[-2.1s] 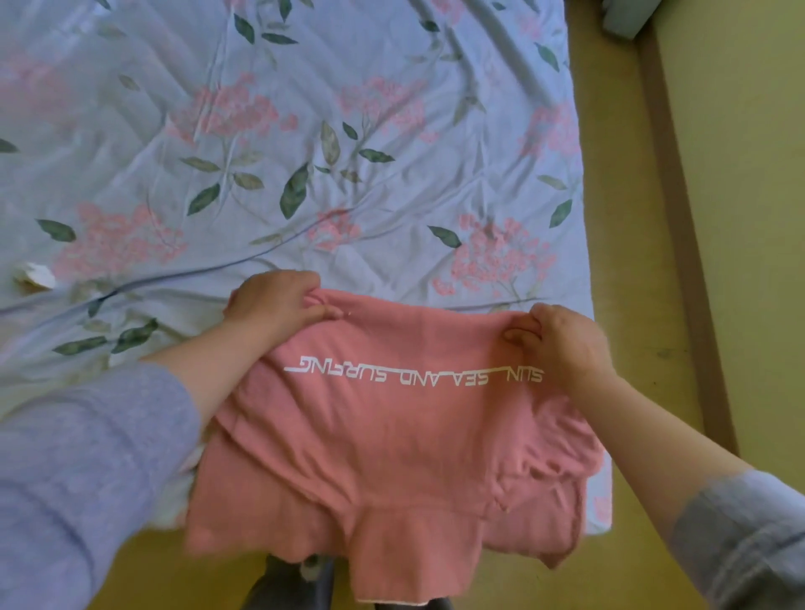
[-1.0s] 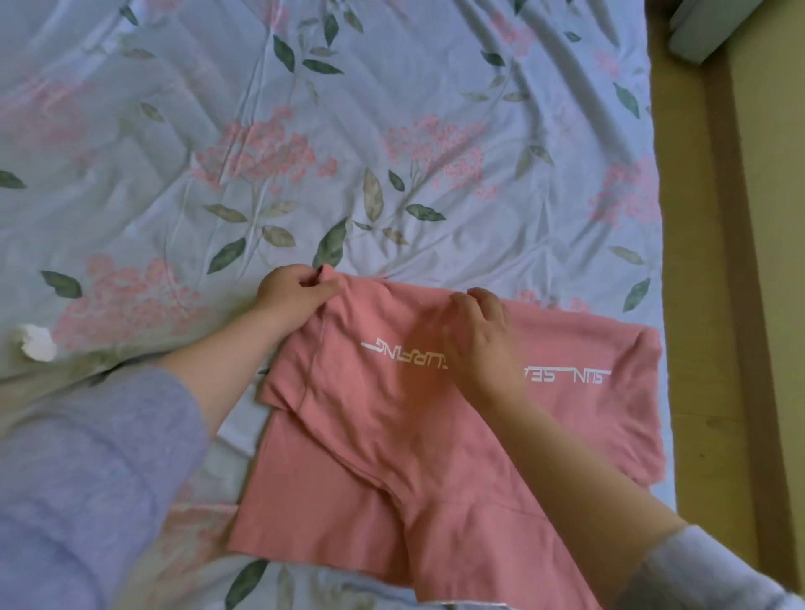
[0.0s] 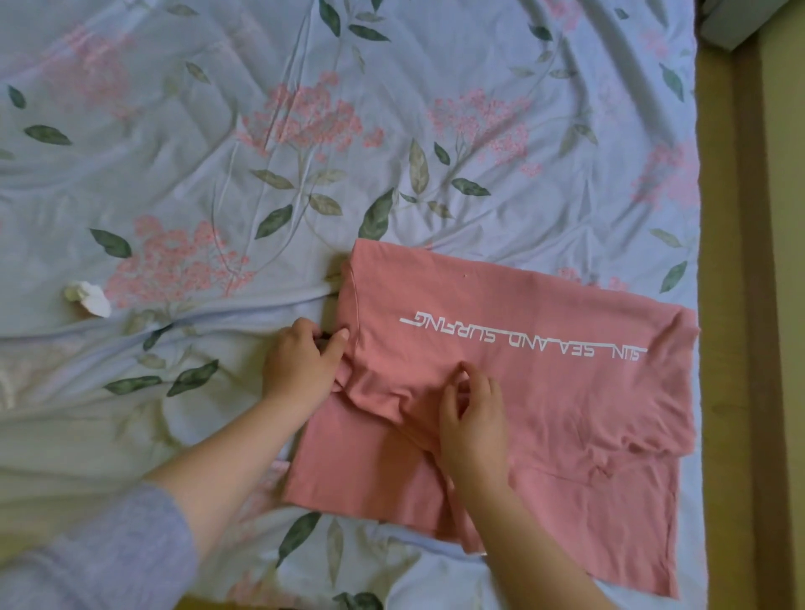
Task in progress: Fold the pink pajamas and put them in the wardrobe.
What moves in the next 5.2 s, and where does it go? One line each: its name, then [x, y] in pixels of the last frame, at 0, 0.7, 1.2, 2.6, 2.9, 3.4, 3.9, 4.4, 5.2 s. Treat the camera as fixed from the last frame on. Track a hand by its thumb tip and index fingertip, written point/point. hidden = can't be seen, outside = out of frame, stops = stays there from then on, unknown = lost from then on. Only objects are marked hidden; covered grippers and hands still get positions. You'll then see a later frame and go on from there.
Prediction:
pink pajama top: [509, 402] [525, 418] [604, 431] [578, 426] [575, 422] [594, 432] [574, 419] [607, 425] [600, 441]
left hand: [341, 327]/[319, 342] [381, 344]/[378, 316] [674, 463]/[642, 455] [551, 417]/[572, 358] [555, 421]/[573, 363] [527, 492]/[525, 439] [436, 541]/[485, 475] [516, 512]/[502, 499] [514, 513]/[508, 501]
right hand: [452, 387]/[461, 367] [465, 404]/[475, 377] [667, 476]/[633, 460] [595, 417]/[614, 444] [595, 421]/[614, 447] [602, 517]/[598, 459] [552, 554]/[557, 471] [616, 533]/[611, 521] [674, 589]/[671, 568]

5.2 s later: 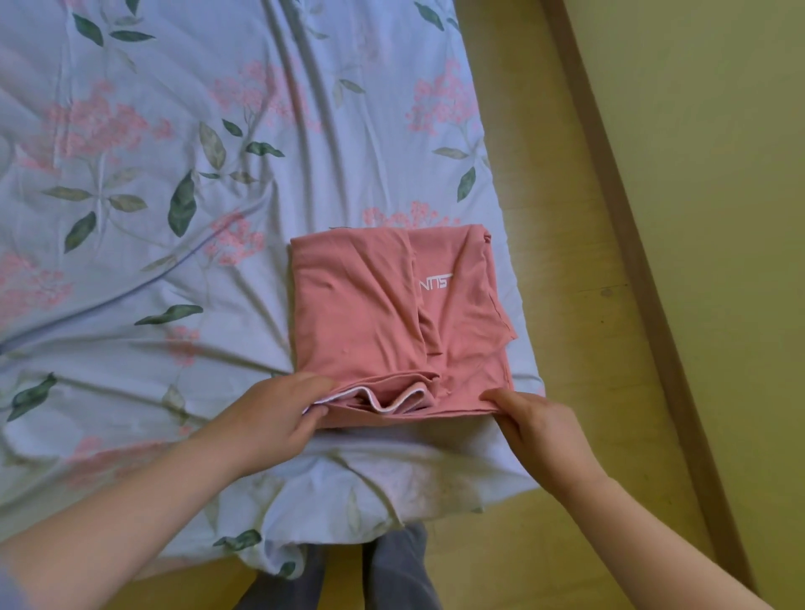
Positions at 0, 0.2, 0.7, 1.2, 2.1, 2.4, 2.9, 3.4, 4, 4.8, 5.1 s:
pink pajama top: [400, 325] [398, 307] [401, 299] [398, 289] [397, 293] [397, 295] [389, 295] [389, 296] [327, 132] hidden hidden
left hand: [324, 402]/[327, 397] [320, 358]/[318, 355] [327, 271]/[333, 278] [321, 262]/[324, 266] [360, 309]/[345, 272] [361, 308]/[347, 274] [316, 307]/[301, 312] [335, 297]/[326, 298] outside/[186, 82] unknown
right hand: [497, 425]/[487, 407] [506, 371]/[503, 364] [464, 277]/[482, 285] [435, 255]/[439, 232] [441, 303]/[459, 270] [442, 322]/[458, 288] [385, 279]/[400, 218] [374, 284]/[400, 261] [384, 114]/[404, 91] unknown

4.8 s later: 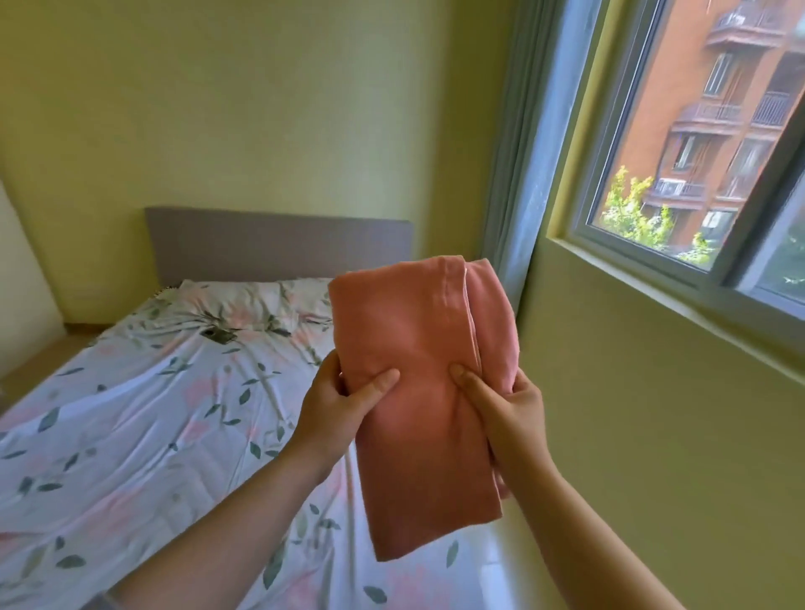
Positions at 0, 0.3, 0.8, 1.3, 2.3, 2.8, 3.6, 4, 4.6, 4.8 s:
pink pajama top: [425, 396] [507, 329] [374, 197] hidden hidden hidden hidden hidden hidden hidden
left hand: [397, 370]/[373, 346] [482, 293]/[444, 269] [288, 37]/outside unknown
right hand: [453, 369]/[465, 367] [535, 294]/[545, 289] [420, 128]/[451, 69] outside unknown

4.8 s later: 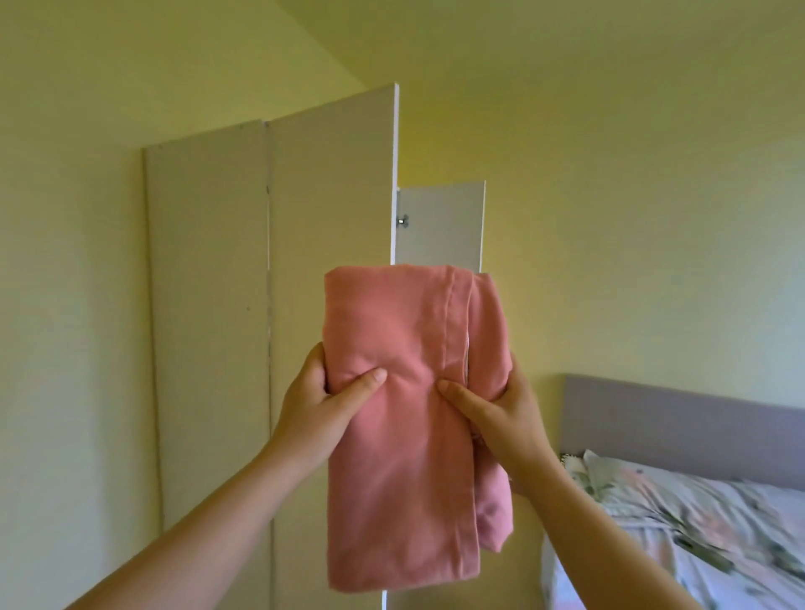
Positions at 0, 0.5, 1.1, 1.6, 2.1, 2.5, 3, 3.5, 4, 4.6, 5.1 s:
pink pajama top: [415, 421] [471, 384] [489, 363] [566, 346] [555, 326] [534, 317] [484, 307] [426, 297] [384, 288] [369, 289] [363, 279]
left hand: [382, 377]/[359, 356] [451, 347]/[439, 332] [475, 331]/[466, 318] [551, 317]/[540, 306] [543, 303]/[535, 296] [523, 299]/[517, 293] [476, 293]/[468, 289] [420, 284]/[411, 279] [379, 275]/[370, 268] [365, 274]/[353, 269] [355, 269]/[345, 263]
right hand: [439, 386]/[468, 350] [493, 363]/[523, 338] [510, 346]/[538, 326] [585, 330]/[619, 310] [570, 315]/[591, 299] [545, 307]/[559, 294] [492, 297]/[497, 289] [432, 288]/[439, 279] [387, 279]/[389, 270] [370, 276]/[374, 271] [365, 263]/[367, 259]

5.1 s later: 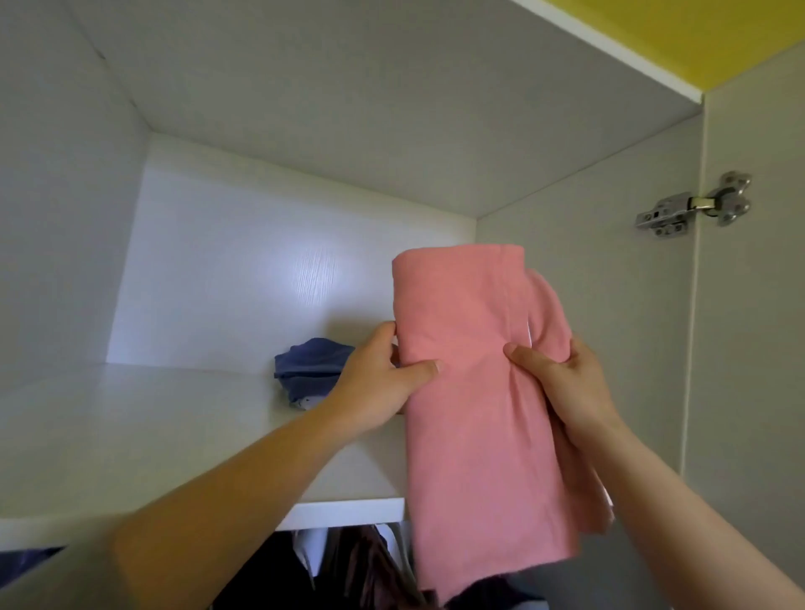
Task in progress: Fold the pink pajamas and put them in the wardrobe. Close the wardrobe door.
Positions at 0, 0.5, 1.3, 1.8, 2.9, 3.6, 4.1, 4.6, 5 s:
pink pajama top: [488, 409] [531, 360] [521, 353] [476, 331] [466, 359] [460, 353] [457, 351] [507, 363] [507, 363]
left hand: [444, 365]/[422, 338] [456, 308]/[445, 302] [437, 383]/[426, 381] [438, 387]/[444, 380] [446, 393]/[445, 387] [443, 401]/[459, 379] [445, 389]/[444, 388] [492, 371]/[502, 363] [535, 422]/[528, 400]
right hand: [510, 346]/[527, 332] [543, 305]/[548, 295] [528, 305]/[535, 300] [484, 293]/[479, 294] [463, 351]/[471, 354] [464, 347]/[480, 331] [456, 349]/[462, 334] [533, 358]/[528, 365] [610, 427]/[599, 421]

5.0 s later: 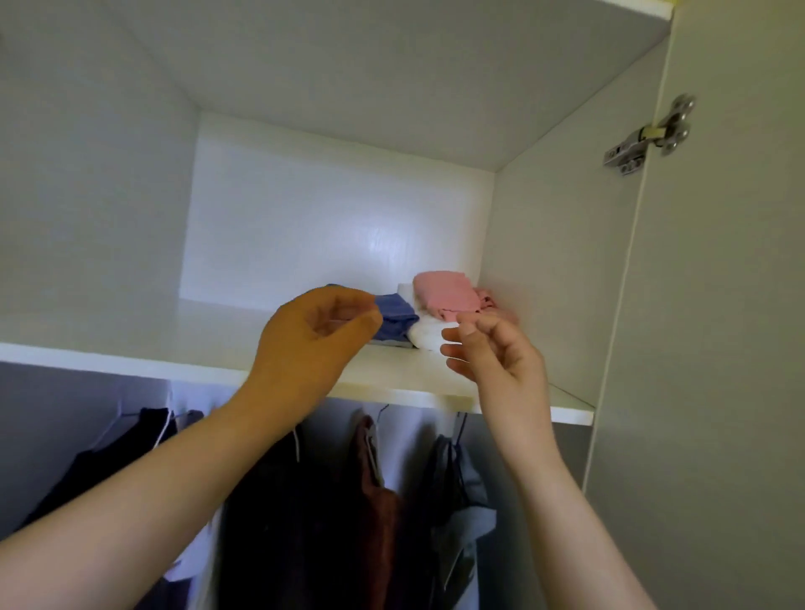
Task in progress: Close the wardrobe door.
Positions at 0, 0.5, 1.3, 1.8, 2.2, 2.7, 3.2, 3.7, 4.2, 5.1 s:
white wardrobe door: hidden hidden hidden hidden hidden outside outside [4, 256] outside outside
white wardrobe door: [711, 327] [711, 327] [711, 327] [711, 327] [711, 327] [711, 327] [711, 327] [711, 327] [711, 327] outside
left hand: [373, 314]/[376, 300] outside unknown
right hand: [464, 332]/[455, 326] [95, 287]/[85, 267] unknown

